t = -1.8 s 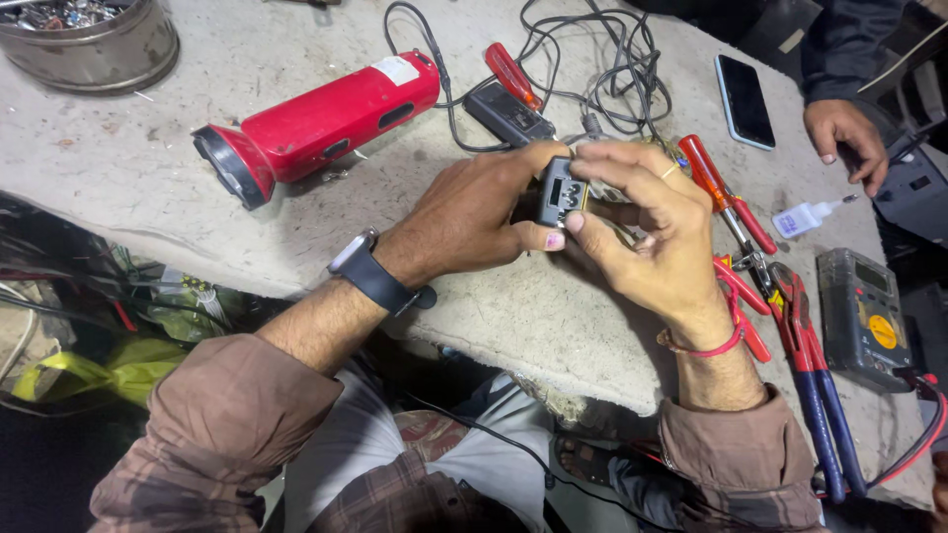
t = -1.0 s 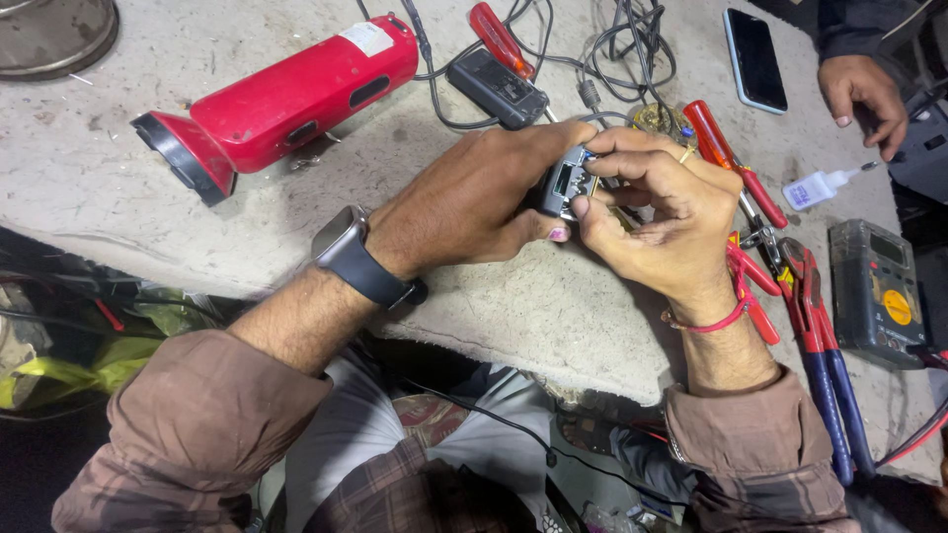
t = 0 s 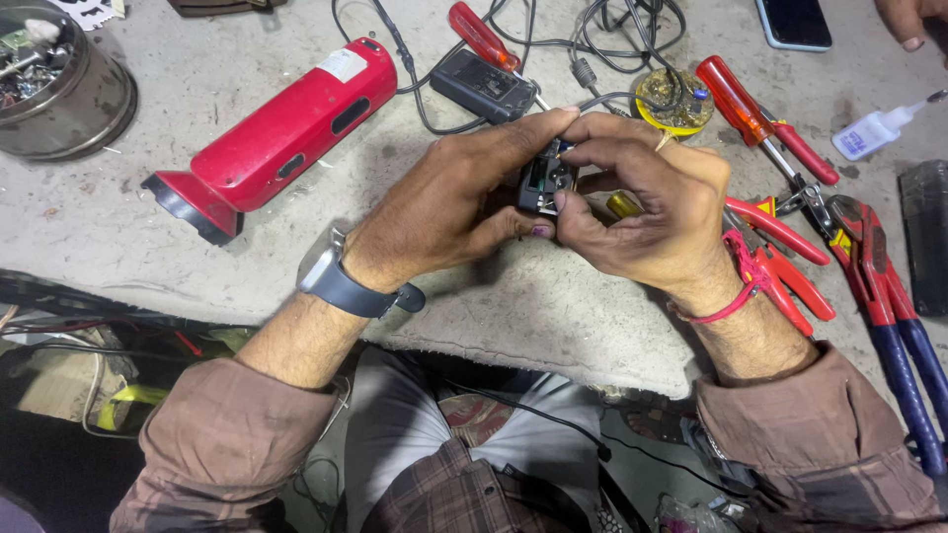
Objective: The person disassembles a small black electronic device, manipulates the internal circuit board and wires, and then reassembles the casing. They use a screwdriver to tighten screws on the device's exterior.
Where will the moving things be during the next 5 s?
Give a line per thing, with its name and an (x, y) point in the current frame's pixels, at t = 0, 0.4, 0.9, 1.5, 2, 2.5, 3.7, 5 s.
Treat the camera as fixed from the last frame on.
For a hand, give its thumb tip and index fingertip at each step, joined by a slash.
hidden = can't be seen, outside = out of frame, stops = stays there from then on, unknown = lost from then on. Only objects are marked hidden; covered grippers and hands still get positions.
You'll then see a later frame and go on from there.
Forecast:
black power adapter body with green circuit board and cord: (545, 179) (553, 182) (535, 172) (550, 162) (574, 134) (556, 147) (556, 115) (562, 92)
left hand: (547, 229)/(567, 102) (545, 215)/(574, 97) (544, 229)/(547, 80) (558, 197)/(539, 113) (570, 174)/(555, 97) (546, 171)/(531, 110) (536, 62)/(537, 68) (511, 82)/(579, 82)
right hand: (563, 189)/(577, 155) (568, 187)/(582, 156) (564, 195)/(564, 148) (553, 156)/(550, 85) (594, 148)/(599, 73) (565, 157)/(572, 98) (573, 149)/(589, 85) (580, 150)/(621, 78)

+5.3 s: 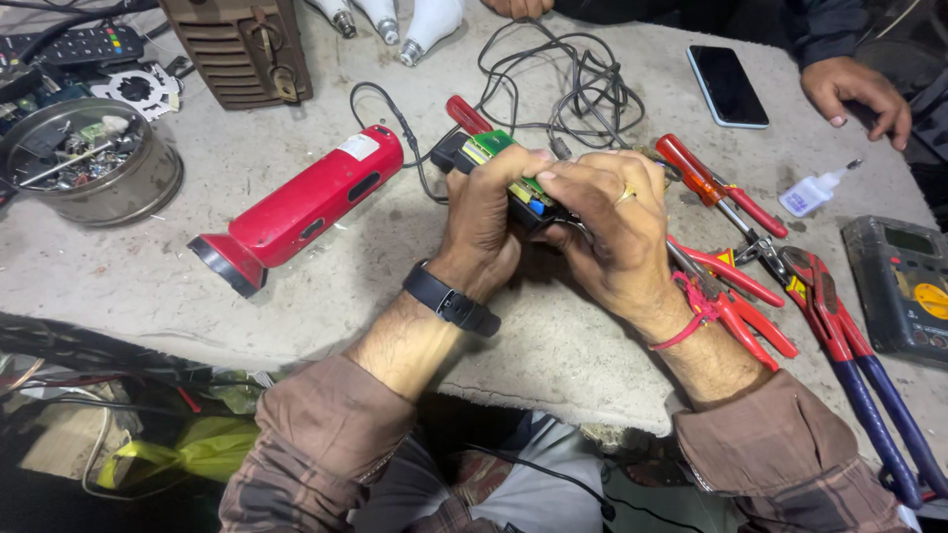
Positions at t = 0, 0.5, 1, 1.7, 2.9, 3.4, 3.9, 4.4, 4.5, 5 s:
black power adapter body with green circuit board and cord: (511, 178) (501, 180) (474, 180) (471, 173) hidden (353, 91) (426, 115) (456, 138) (456, 137) (467, 149)
black plastic adapter cover: (449, 150) (449, 150) (449, 150) (449, 150) (449, 150) (467, 169) (436, 112) (380, 112) (382, 112) (395, 121)
left hand: (537, 144)/(529, 153) (505, 163)/(507, 162) (486, 161)/(498, 162) (478, 171)/(489, 133) unknown
right hand: (534, 230)/(544, 181) (527, 236)/(566, 187) (536, 226)/(540, 215) (524, 236)/(530, 228) (558, 175)/(571, 164) (510, 205)/(540, 140) (540, 214)/(561, 82) (502, 215)/(500, 97) (496, 219)/(497, 101) (497, 220)/(493, 134)

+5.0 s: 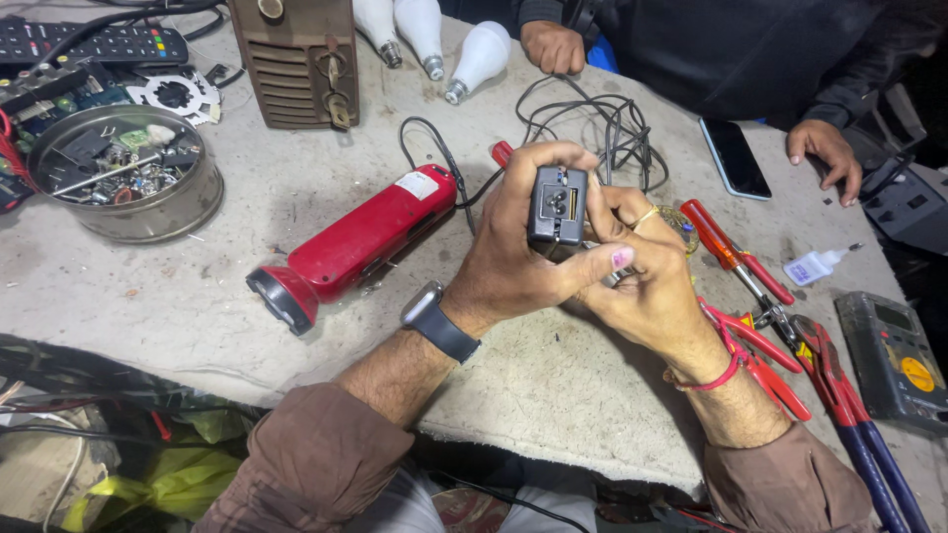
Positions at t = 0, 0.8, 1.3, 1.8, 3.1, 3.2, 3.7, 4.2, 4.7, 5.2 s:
black power adapter body with green circuit board and cord: (548, 209) (552, 220) (559, 235) (593, 237) (569, 269) (566, 267) (558, 262) (559, 278) (532, 275) (515, 262)
black plastic adapter cover: (573, 210) (573, 225) (574, 246) (623, 235) (589, 260) (585, 259) (572, 252) (572, 267) (543, 267) (522, 254)
left hand: (628, 260)/(572, 157) (634, 266)/(595, 188) (605, 282)/(615, 186) (618, 283)/(625, 193) (531, 272)/(582, 235) (527, 271)/(578, 240) (547, 293)/(544, 230) (547, 306)/(549, 251) (533, 302)/(526, 241) (540, 289)/(526, 232)
right hand: (560, 276)/(573, 197) (563, 294)/(585, 215) (588, 300)/(585, 211) (606, 272)/(614, 216) (600, 296)/(655, 222) (595, 285)/(644, 236) (579, 319)/(602, 229) (569, 308)/(614, 239) (549, 299)/(546, 236) (541, 260)/(517, 223)

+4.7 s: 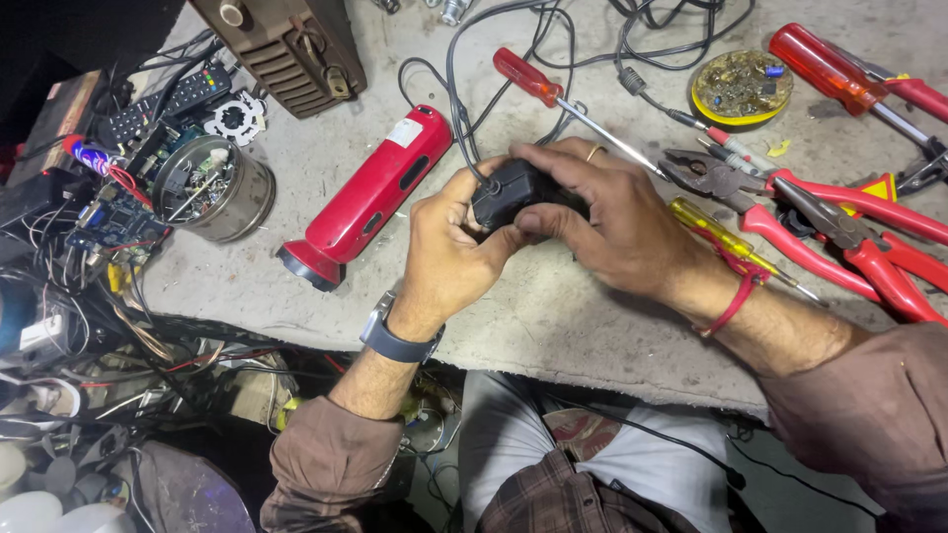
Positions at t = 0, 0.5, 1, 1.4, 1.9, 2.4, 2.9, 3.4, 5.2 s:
black power adapter body with green circuit board and cord: (515, 197) (505, 185) (503, 198) (516, 213) (509, 205) (533, 201) (537, 183) (514, 203) (517, 254)
black plastic adapter cover: (515, 187) (502, 176) (502, 187) (514, 203) (507, 195) (528, 194) (533, 177) (516, 202) (519, 251)
long thin screwdriver with red handle: (570, 110) (570, 110) (570, 110) (570, 110) (570, 110) (570, 110) (570, 110) (570, 110) (738, 36)
left hand: (532, 224)/(510, 159) (535, 208)/(514, 149) (531, 223)/(502, 159) (501, 242)/(504, 168) (523, 227)/(500, 166) (556, 227)/(515, 167) (544, 199)/(517, 157) (502, 180)/(495, 162) (532, 192)/(507, 228)
right hand: (523, 220)/(517, 149) (528, 177)/(504, 142) (522, 212)/(508, 159) (541, 221)/(524, 175) (540, 216)/(519, 160) (569, 182)/(566, 155) (563, 172)/(563, 149) (546, 176)/(523, 143) (721, 13)/(702, 1)

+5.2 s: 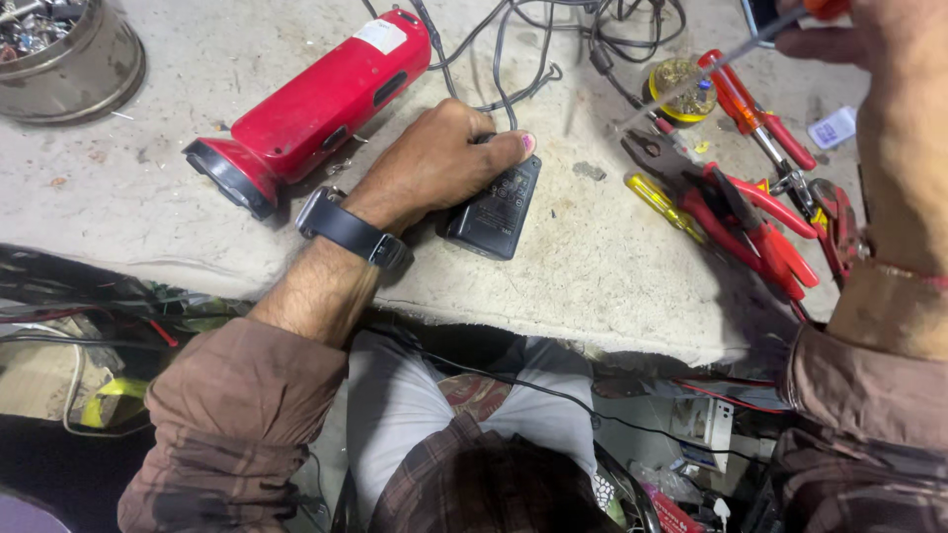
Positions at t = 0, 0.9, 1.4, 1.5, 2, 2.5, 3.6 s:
long thin screwdriver with red handle: (770, 30) (749, 112) (730, 101) (716, 90) (697, 92) (697, 96) (579, 79)
left hand: (527, 140)/(481, 176) (535, 148)/(494, 176) (534, 149)/(490, 176) (535, 149)/(490, 177) (532, 150)/(489, 179) (532, 150)/(492, 174) (531, 170)/(488, 126)
right hand: outside (642, 130)/(651, 132) (613, 134)/(628, 125) (597, 130)/(614, 126) (596, 124)/(606, 123) (603, 119)/(603, 111) (558, 95)/(568, 98)

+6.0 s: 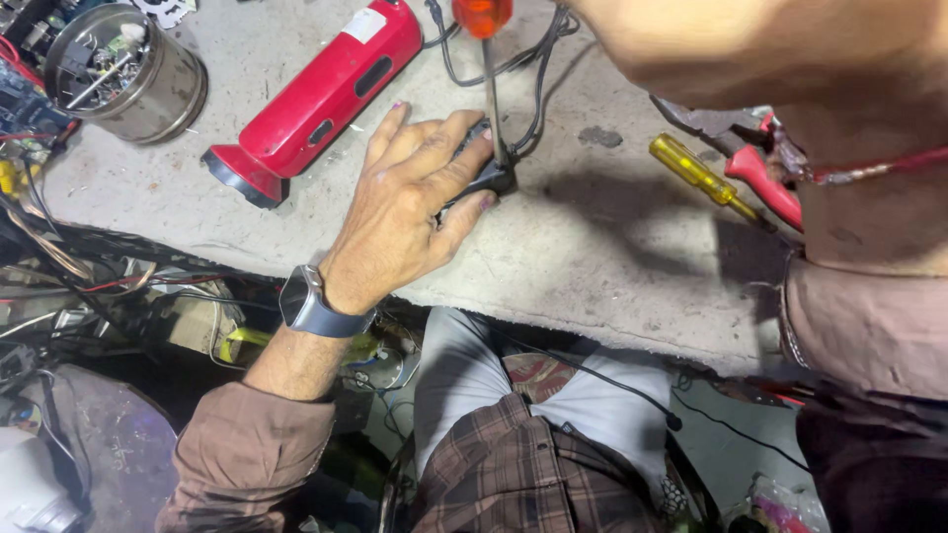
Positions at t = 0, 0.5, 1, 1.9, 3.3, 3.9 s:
black power adapter body with green circuit board and cord: (477, 175) (481, 165) (491, 168) (488, 162) (471, 156) (473, 174)
black plastic adapter cover: (478, 170) (483, 162) (493, 165) (490, 159) (470, 153) (474, 171)
long thin screwdriver with red handle: hidden hidden (489, 49) (466, 46) (564, 156) (533, 102)
left hand: (485, 206)/(489, 141) (477, 207)/(489, 139) (494, 197)/(484, 132) (489, 196)/(488, 127) (489, 188)/(471, 116) (486, 216)/(460, 123)

